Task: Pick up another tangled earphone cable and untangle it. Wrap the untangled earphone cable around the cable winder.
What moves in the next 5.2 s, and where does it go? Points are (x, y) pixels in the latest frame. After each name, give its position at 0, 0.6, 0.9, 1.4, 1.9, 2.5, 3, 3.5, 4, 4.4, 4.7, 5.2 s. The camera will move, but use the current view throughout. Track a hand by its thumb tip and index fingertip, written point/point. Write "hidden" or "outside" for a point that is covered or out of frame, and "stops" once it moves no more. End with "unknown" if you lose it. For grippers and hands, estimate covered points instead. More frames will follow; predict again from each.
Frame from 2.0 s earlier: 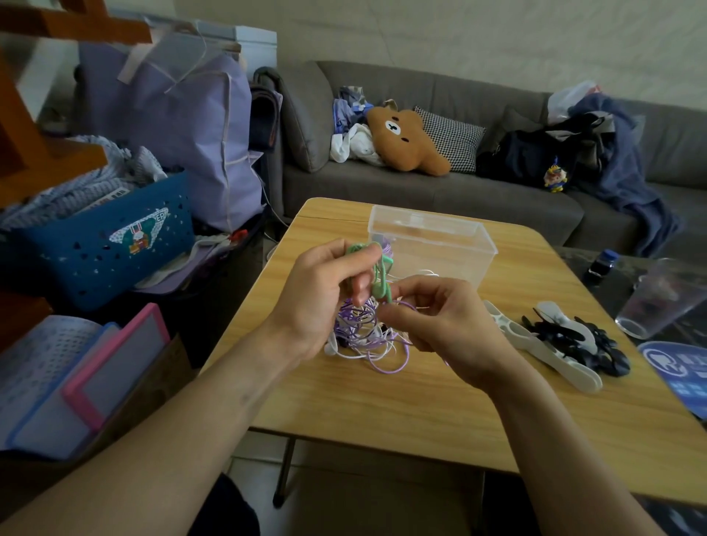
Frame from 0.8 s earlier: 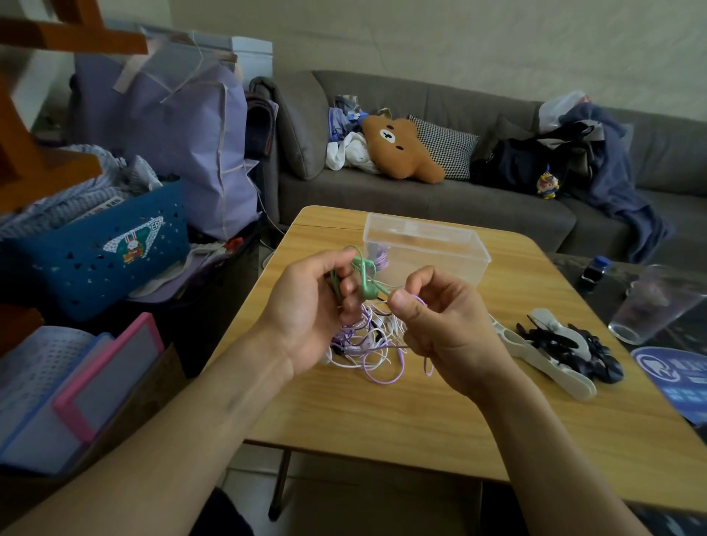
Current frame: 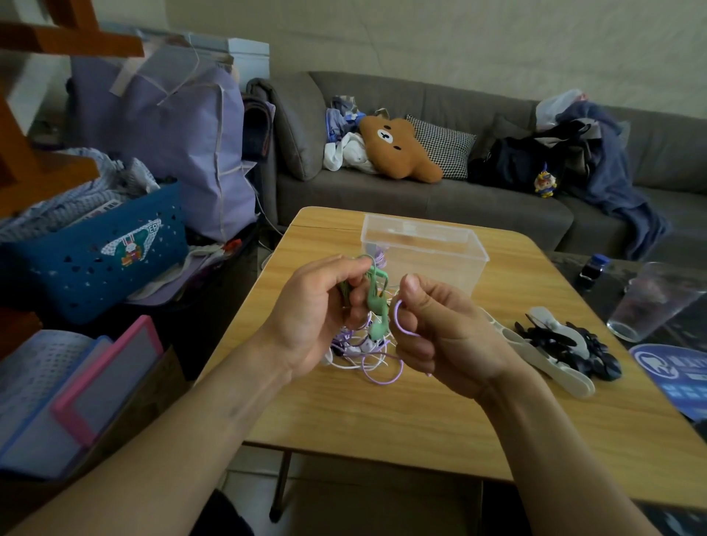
green earphone cable: (376, 298) (369, 283) (385, 287) (374, 278) (364, 276) (354, 286) (346, 290) (535, 324) (583, 342) (577, 316) (599, 308) (543, 322)
white cable winder: (557, 330) (557, 330) (557, 330) (557, 330) (557, 330) (557, 330) (557, 330) (562, 339) (566, 346) (536, 344) (553, 315) (506, 340)
tangled bunch of purple, white and black earphones: (362, 341) (339, 324) stops
black cable winder: hidden hidden hidden hidden hidden hidden hidden hidden hidden (535, 299) (503, 296) (454, 293)
left hand: (374, 266)/(352, 288) (392, 285)/(379, 301) (384, 265)/(375, 296) (366, 243)/(361, 296) (351, 237)/(342, 283) (345, 249)/(346, 299) (333, 273)/(336, 281) (487, 319)/(501, 316) (554, 363)/(550, 326) (535, 365)/(534, 328) (558, 329)/(532, 299) (501, 330)/(500, 317)
right hand: (400, 281)/(406, 314) (387, 282)/(370, 270) (388, 286)/(382, 275) (385, 289)/(381, 271) (382, 275)/(373, 272) (362, 293)/(348, 271) (364, 296)/(349, 275) (546, 327)/(525, 335) (591, 346)/(578, 345) (588, 313)/(567, 314) (611, 306)/(586, 307) (557, 318)/(547, 319)

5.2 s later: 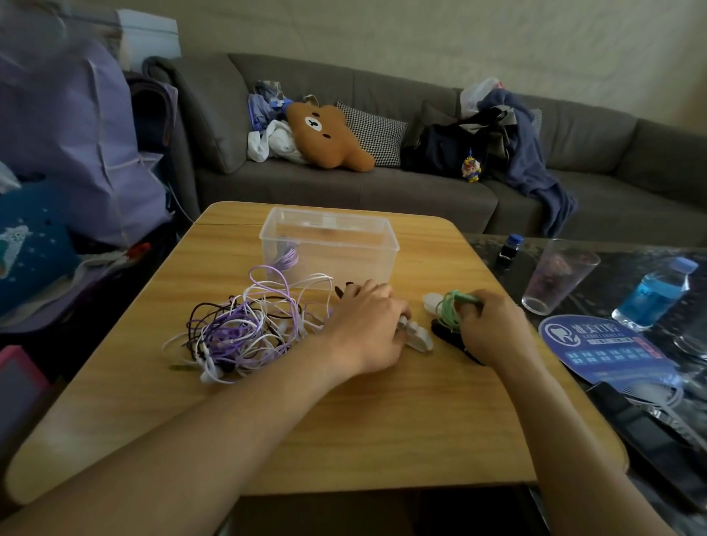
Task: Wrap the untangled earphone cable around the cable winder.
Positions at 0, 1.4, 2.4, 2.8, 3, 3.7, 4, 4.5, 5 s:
green earphone cable: (454, 308) (384, 290) (371, 313) (363, 314) (357, 312) (358, 326) (358, 322) (352, 329) (332, 313)
white cable winder: (413, 333) (318, 295) (324, 311) (324, 317) (322, 298) (328, 302) (324, 300) (335, 315) (319, 296)
black cable winder: (342, 291) (312, 288) stops
left hand: (411, 322)/(412, 307) (311, 304)/(330, 308) (304, 304)/(327, 306) (347, 309)/(348, 308) (335, 301)/(338, 297) (339, 309)/(339, 303) (334, 308)/(336, 301) (339, 337)/(376, 289) (348, 301)/(346, 285)
right hand: (466, 303)/(458, 304) (377, 295)/(353, 293) (364, 315)/(342, 335) (353, 312)/(331, 332) (348, 310)/(326, 336) (356, 311)/(335, 342) (366, 305)/(336, 338) (352, 330)/(338, 353) (329, 315)/(318, 330)

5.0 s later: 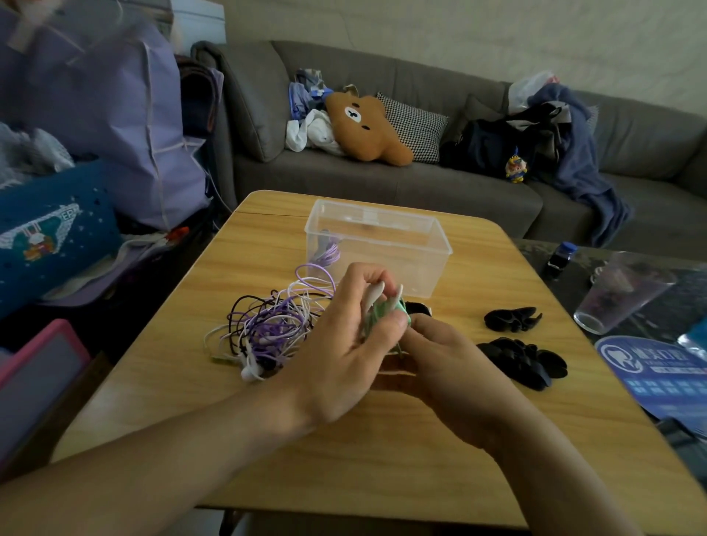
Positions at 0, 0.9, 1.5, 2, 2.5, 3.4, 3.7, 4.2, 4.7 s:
green earphone cable: (386, 320) (409, 311) (387, 310) (366, 298) (367, 296) (373, 321) (367, 316) (375, 302) (343, 270)
white cable winder: (380, 304) (393, 309) (381, 288) (360, 273) (357, 265) (349, 321) (369, 302) (376, 275) (372, 257)
left hand: (409, 311)/(407, 292) (428, 336)/(419, 276) (378, 307)/(387, 287) (347, 295)/(362, 273) (348, 295)/(361, 262) (379, 334)/(365, 327) (379, 283)/(376, 307) (358, 254)/(370, 289) (369, 253)/(377, 275)
right hand: (380, 321)/(365, 335) (414, 315)/(412, 299) (383, 312)/(380, 289) (359, 299)/(375, 290) (359, 291)/(372, 294) (375, 331)/(365, 306) (381, 295)/(363, 291) (393, 279)/(386, 253) (367, 289)/(371, 276)

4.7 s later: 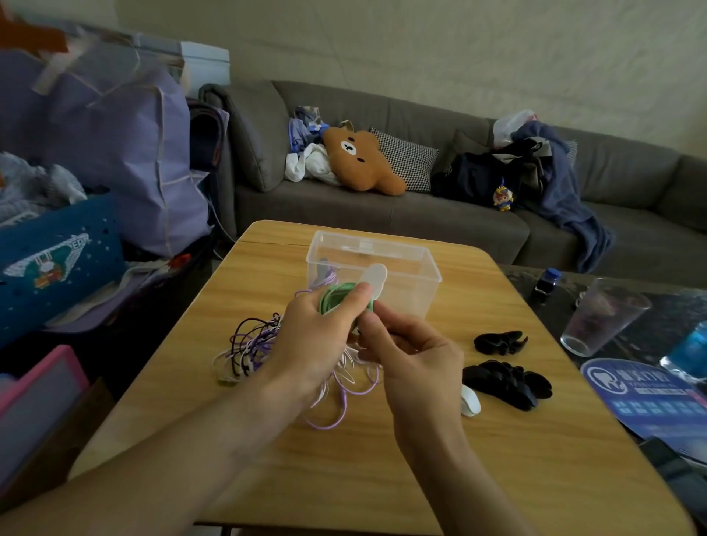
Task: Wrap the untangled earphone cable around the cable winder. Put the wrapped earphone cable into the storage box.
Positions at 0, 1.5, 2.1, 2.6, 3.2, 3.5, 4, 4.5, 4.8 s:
green earphone cable: (344, 298) (354, 289) (386, 281) (365, 261) (340, 275) stops
white cable winder: (369, 287) (352, 277) (384, 276) (355, 244) (347, 279) stops
tangled bunch of purple, white and black earphones: (262, 350) (262, 350) (262, 350) (262, 350) (262, 350) (294, 354) (324, 348) (297, 348) (297, 348)
pale pinkish-white earphone cable: hidden hidden hidden hidden hidden hidden (349, 299) (344, 279) (338, 274)
left hand: (366, 282)/(374, 303) (369, 298)/(364, 293) (362, 285)/(360, 263) (313, 327)/(326, 296) (312, 355)/(312, 309) (301, 318)/(295, 311) (319, 298)/(321, 267) (326, 271)/(352, 253) (291, 268)/(295, 268)
right hand: (364, 315)/(368, 304) (373, 310)/(371, 300) (403, 306)/(406, 298) (366, 250)/(379, 255) (341, 216)/(346, 242) (341, 326)/(342, 290) (397, 308)/(396, 340) (342, 311)/(347, 290) (392, 274)/(382, 279)

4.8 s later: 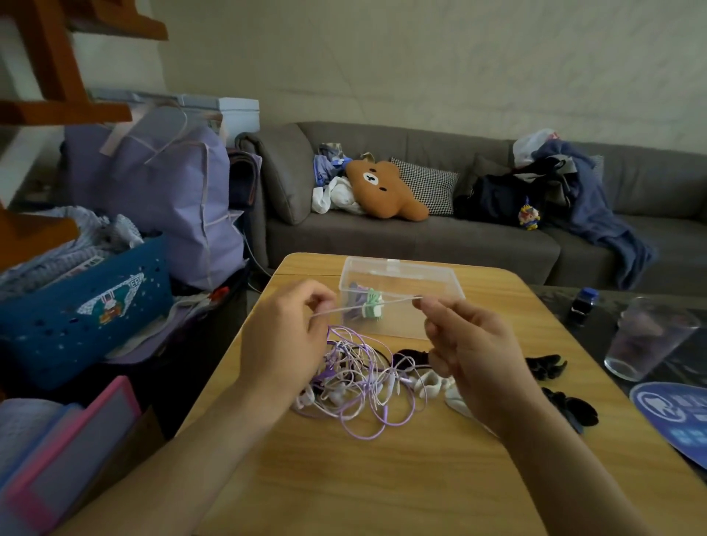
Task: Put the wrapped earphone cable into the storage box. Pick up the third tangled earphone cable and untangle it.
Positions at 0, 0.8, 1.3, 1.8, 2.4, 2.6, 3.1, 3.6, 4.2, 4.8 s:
tangled bunch of purple, white and black earphones: (351, 376) (351, 376) (351, 376) (351, 376) (351, 376) (351, 376) (351, 376) (359, 399) (354, 403) (351, 399)
pale pinkish-white earphone cable: (373, 305) (400, 307) (407, 288) (415, 287) (409, 293) (399, 322) (419, 363) (448, 358) (403, 337) (440, 337)
left hand: (330, 301)/(333, 301) (334, 313)/(289, 335) (323, 284)/(281, 319) (315, 289)/(285, 336) (295, 296)/(264, 326) (314, 304)/(305, 321) (380, 336)/(376, 339) (377, 366)/(372, 382) (372, 358)/(363, 374) (374, 353)/(365, 369)
right hand: (425, 304)/(415, 308) (486, 297)/(464, 309) (503, 288)/(503, 301) (537, 272)/(522, 305) (536, 284)/(522, 312) (467, 320)/(458, 310) (438, 299)/(437, 336) (534, 267)/(526, 312) (410, 325)/(409, 338) (478, 276)/(467, 310)

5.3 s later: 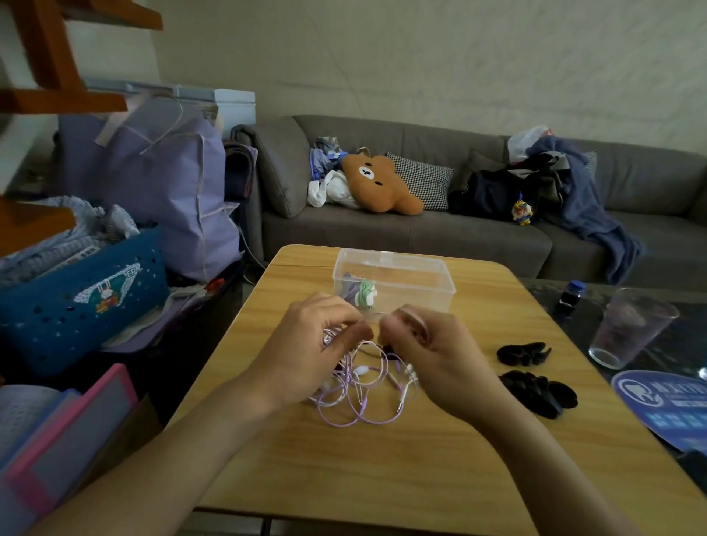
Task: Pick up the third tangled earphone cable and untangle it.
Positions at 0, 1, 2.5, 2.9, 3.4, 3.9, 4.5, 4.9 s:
pale pinkish-white earphone cable: (403, 320) (438, 323) (452, 326) (429, 320) (425, 317) (410, 319) (409, 327) (426, 334)
left hand: (372, 326)/(371, 330) (349, 346)/(361, 326) (288, 307)/(309, 311) (358, 336)/(366, 296) (373, 335)/(369, 323) (359, 322)/(351, 315) (361, 336)/(336, 313) (361, 341)/(344, 331)
right hand: (378, 319)/(381, 352) (408, 304)/(441, 295) (436, 316)/(436, 309) (400, 312)/(403, 304) (398, 312)/(402, 310) (389, 313)/(379, 310) (401, 312)/(390, 311) (422, 311)/(410, 305)

